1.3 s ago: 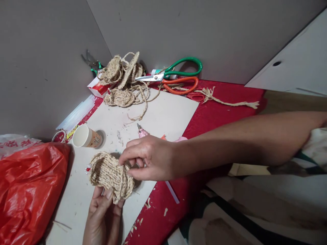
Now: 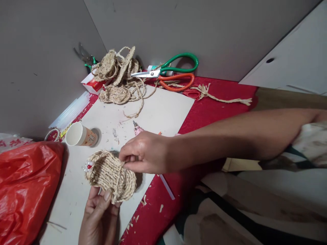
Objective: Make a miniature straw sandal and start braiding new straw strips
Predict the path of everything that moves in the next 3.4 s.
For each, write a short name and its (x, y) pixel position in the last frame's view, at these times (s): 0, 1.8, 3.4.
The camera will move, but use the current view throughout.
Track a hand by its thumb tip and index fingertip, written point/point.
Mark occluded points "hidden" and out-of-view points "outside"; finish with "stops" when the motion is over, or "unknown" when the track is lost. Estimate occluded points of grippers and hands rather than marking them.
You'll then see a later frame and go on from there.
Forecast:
miniature straw sandal with beads: (111, 175) (104, 178) (106, 174)
pink hot glue gun: (140, 131) (156, 153) (145, 192)
left hand: (111, 188)/(102, 171) (105, 185)/(107, 183) (107, 188)/(107, 190)
right hand: (126, 165)/(128, 167) (153, 180)/(132, 169) (149, 204)/(150, 194)

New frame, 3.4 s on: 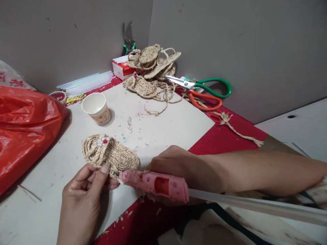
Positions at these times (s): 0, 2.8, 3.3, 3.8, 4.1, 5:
miniature straw sandal with beads: (111, 154) (109, 154) (109, 154) (109, 153) (105, 152) (124, 160)
pink hot glue gun: (157, 185) (177, 191) stops
right hand: (159, 198)/(160, 189) (128, 182)/(136, 183) (130, 177)/(139, 180) (121, 186)/(127, 174) (136, 150)/(128, 144) (132, 174)/(123, 161)

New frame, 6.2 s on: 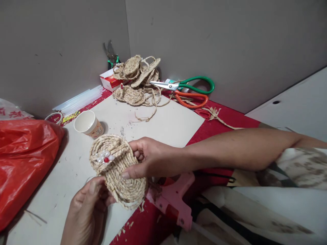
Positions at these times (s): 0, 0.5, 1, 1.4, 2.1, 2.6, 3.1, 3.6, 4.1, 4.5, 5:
miniature straw sandal with beads: (118, 169) (119, 168) (118, 172) (117, 172) (118, 164) (119, 156) (118, 166) (120, 176) (117, 173) (118, 174) (117, 181)
left hand: (100, 182)/(107, 182) (111, 187)/(110, 180) (116, 188)/(110, 185) (113, 188)/(111, 183) (95, 178)/(108, 177) (95, 179)/(92, 203) (103, 178)/(107, 175) (113, 184)/(111, 196) (108, 183)/(107, 191) (111, 184)/(109, 186) (112, 188)/(113, 179)
right hand: (124, 184)/(117, 168) (124, 179)/(118, 168) (125, 183)/(121, 174) (124, 183)/(121, 174) (120, 182)/(116, 164) (117, 162)/(116, 156) (119, 178)/(116, 164) (123, 192)/(123, 176) (118, 182)/(119, 175) (122, 186)/(123, 183) (126, 197)/(130, 188)

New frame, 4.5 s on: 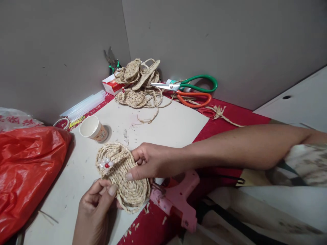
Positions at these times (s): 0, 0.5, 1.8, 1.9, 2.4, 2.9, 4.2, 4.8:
miniature straw sandal with beads: (123, 176) (122, 183) (107, 172) (108, 173) (107, 186) (104, 185) (104, 188) (105, 189)
left hand: (117, 186)/(115, 187) (118, 189)/(118, 181) (109, 179)/(106, 173) (107, 182)/(103, 178) (120, 186)/(117, 170) (121, 189)/(113, 171) (121, 190)/(113, 171) (128, 188)/(116, 178)
right hand: (126, 188)/(128, 185) (131, 198)/(135, 190) (128, 179)/(127, 171) (129, 181)/(128, 173) (127, 186)/(127, 182) (132, 187)/(133, 194) (135, 191)/(141, 192) (136, 204)/(138, 200)

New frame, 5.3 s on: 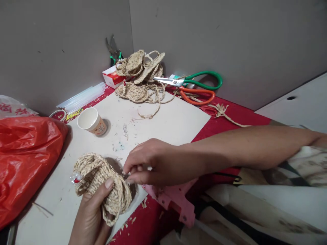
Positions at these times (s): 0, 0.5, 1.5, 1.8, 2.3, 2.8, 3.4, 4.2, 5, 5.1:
miniature straw sandal with beads: (102, 182) (102, 183) (104, 183) (104, 184) (98, 180) (106, 179) (102, 186) (90, 181) (87, 185) (86, 190)
left hand: (117, 180)/(110, 166) (123, 186)/(113, 168) (124, 188)/(115, 169) (123, 186)/(114, 170) (104, 175)/(102, 159) (102, 173)/(109, 157) (88, 171)/(101, 156) (63, 176)/(92, 152) (60, 190)/(97, 159) (58, 191)/(96, 160)
right hand: (130, 178)/(130, 180) (129, 186)/(131, 180) (132, 182)/(135, 182) (129, 188)/(135, 182) (124, 183)/(121, 177) (128, 195)/(130, 195) (118, 198)/(122, 196) (100, 202)/(101, 204) (102, 224)/(78, 212) (101, 228)/(77, 220)

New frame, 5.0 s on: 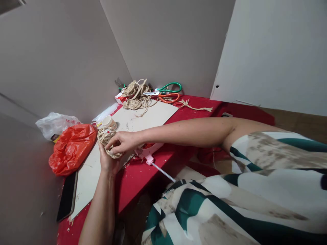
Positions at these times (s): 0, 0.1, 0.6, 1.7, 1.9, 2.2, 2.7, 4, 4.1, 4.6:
miniature straw sandal with beads: (108, 141) (108, 141) (106, 140) (113, 130) (114, 129) (113, 129) (111, 134) (108, 143) (107, 142) (100, 143)
left hand: (100, 141)/(112, 133) (99, 141)/(112, 133) (91, 140)/(105, 130) (113, 143)/(109, 138) (113, 142)/(110, 139) (111, 141)/(109, 139) (108, 140)/(109, 140) (106, 138)/(112, 135) (104, 138)/(111, 134) (96, 141)/(109, 137)
right hand: (113, 152)/(106, 151) (113, 151)/(105, 151) (110, 138)/(117, 141) (112, 127)/(115, 131) (113, 127)/(117, 130) (112, 126)/(117, 130) (112, 131)/(117, 133) (114, 141)/(116, 142) (113, 141)/(118, 142) (116, 119)/(117, 120)

